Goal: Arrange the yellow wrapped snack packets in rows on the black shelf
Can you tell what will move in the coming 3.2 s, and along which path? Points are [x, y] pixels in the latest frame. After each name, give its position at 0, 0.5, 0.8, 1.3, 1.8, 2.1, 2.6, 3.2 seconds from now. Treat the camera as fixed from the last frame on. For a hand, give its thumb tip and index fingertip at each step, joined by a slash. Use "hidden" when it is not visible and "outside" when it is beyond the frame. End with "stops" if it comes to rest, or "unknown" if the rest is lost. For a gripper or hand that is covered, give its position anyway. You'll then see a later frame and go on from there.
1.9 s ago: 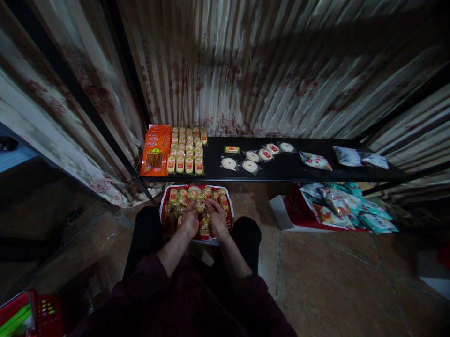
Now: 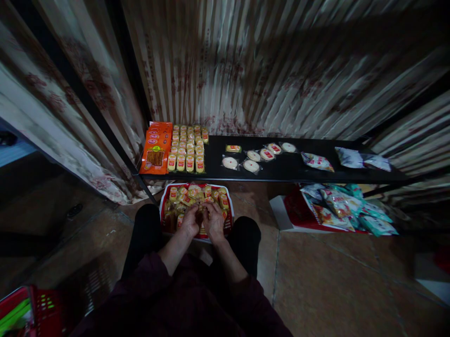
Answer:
yellow wrapped snack packet: [201, 203] [201, 202] [202, 203] [202, 202] [204, 201] [204, 202] [206, 198] [212, 181]
left hand: [200, 207]/[197, 204] [200, 207]/[196, 201] [201, 209]/[197, 203] [200, 210]/[198, 201] [202, 210]/[201, 203] [202, 210]/[201, 201] [203, 207]/[203, 199] [208, 191]/[209, 186]
right hand: [207, 210]/[201, 205] [206, 208]/[204, 205] [207, 209]/[207, 205] [208, 207]/[205, 204] [204, 208]/[205, 204] [207, 207]/[206, 204] [210, 204]/[210, 200] [214, 187]/[214, 184]

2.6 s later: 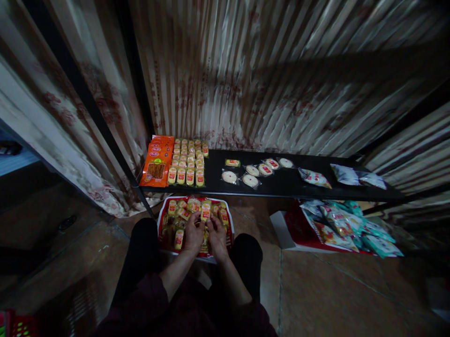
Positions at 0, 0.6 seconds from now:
yellow wrapped snack packet: [205, 213] [211, 195]
left hand: [202, 222]/[203, 214] [208, 205]/[209, 200]
right hand: [209, 219]/[209, 215] [214, 201]/[213, 198]

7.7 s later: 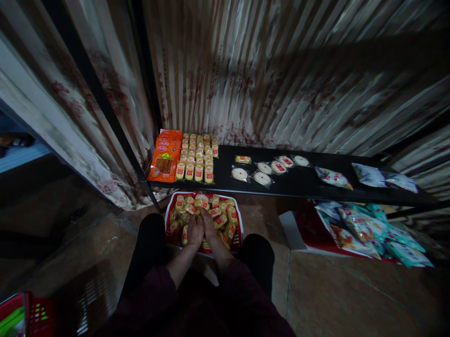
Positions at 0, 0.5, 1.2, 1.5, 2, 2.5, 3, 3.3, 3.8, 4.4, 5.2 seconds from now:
yellow wrapped snack packet: hidden [197, 213] [206, 217] [210, 210] [213, 211] [211, 210] [208, 211] [208, 214] [207, 218] stops
left hand: [200, 218]/[200, 215] [197, 223]/[198, 218] [202, 225]/[203, 216] [205, 222]/[207, 211] [209, 219]/[211, 213] [213, 216]/[212, 213] [209, 220]/[210, 214] [208, 223]/[210, 213] [209, 224]/[206, 215] [207, 224]/[205, 218] [205, 225]/[204, 215]

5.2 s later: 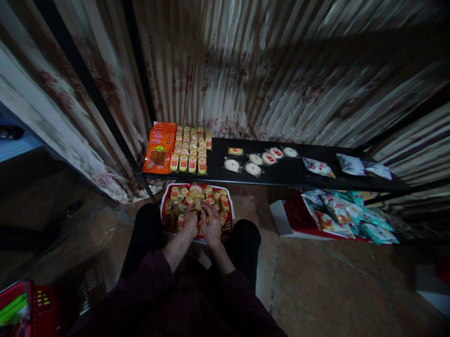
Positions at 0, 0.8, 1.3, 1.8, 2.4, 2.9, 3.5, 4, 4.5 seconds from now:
yellow wrapped snack packet: [198, 205] [204, 202] [209, 193] [213, 182] [216, 165] [216, 156] [215, 149] [213, 147] [212, 147]
left hand: [198, 212]/[197, 203] [202, 212]/[203, 205] [205, 205]/[207, 198] [209, 193]/[211, 185] [212, 175]/[216, 169] [214, 167]/[218, 161] [223, 156]/[225, 150] [223, 154]/[222, 147] [221, 153]/[221, 146]
right hand: [204, 212]/[200, 205] [206, 209]/[204, 206] [208, 203]/[210, 197] [213, 190]/[212, 185] [216, 172]/[216, 170] unknown

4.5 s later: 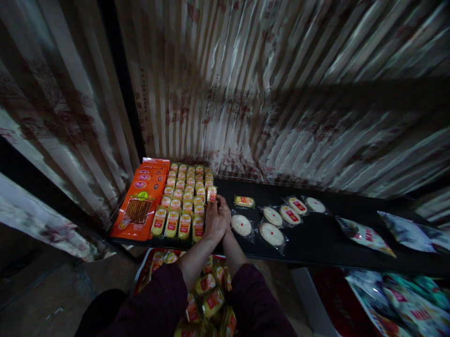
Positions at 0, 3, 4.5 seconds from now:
left hand: [224, 207]/[224, 196] [214, 225]/[215, 209] [193, 240]/[194, 221]
right hand: [217, 208]/[214, 199] [212, 214]/[210, 204] [207, 213]/[204, 207]

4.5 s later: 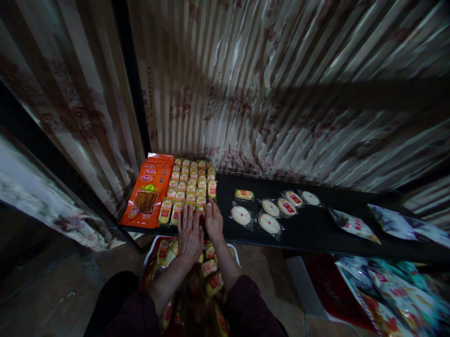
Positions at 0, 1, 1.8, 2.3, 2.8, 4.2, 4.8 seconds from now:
yellow wrapped snack packet: hidden hidden hidden hidden [170, 292] [182, 305] [189, 292]
left hand: [198, 227]/[199, 210] [202, 285]/[203, 259] outside/[188, 305] [169, 323]/[174, 299] [168, 303]/[166, 289] [175, 302]/[174, 286] [185, 299]/[183, 267]
right hand: [210, 204]/[207, 199] [209, 260]/[201, 250] [191, 311]/[187, 295] [180, 304]/[175, 286] [178, 319]/[170, 301] [189, 308]/[188, 302] [191, 313]/[195, 287]

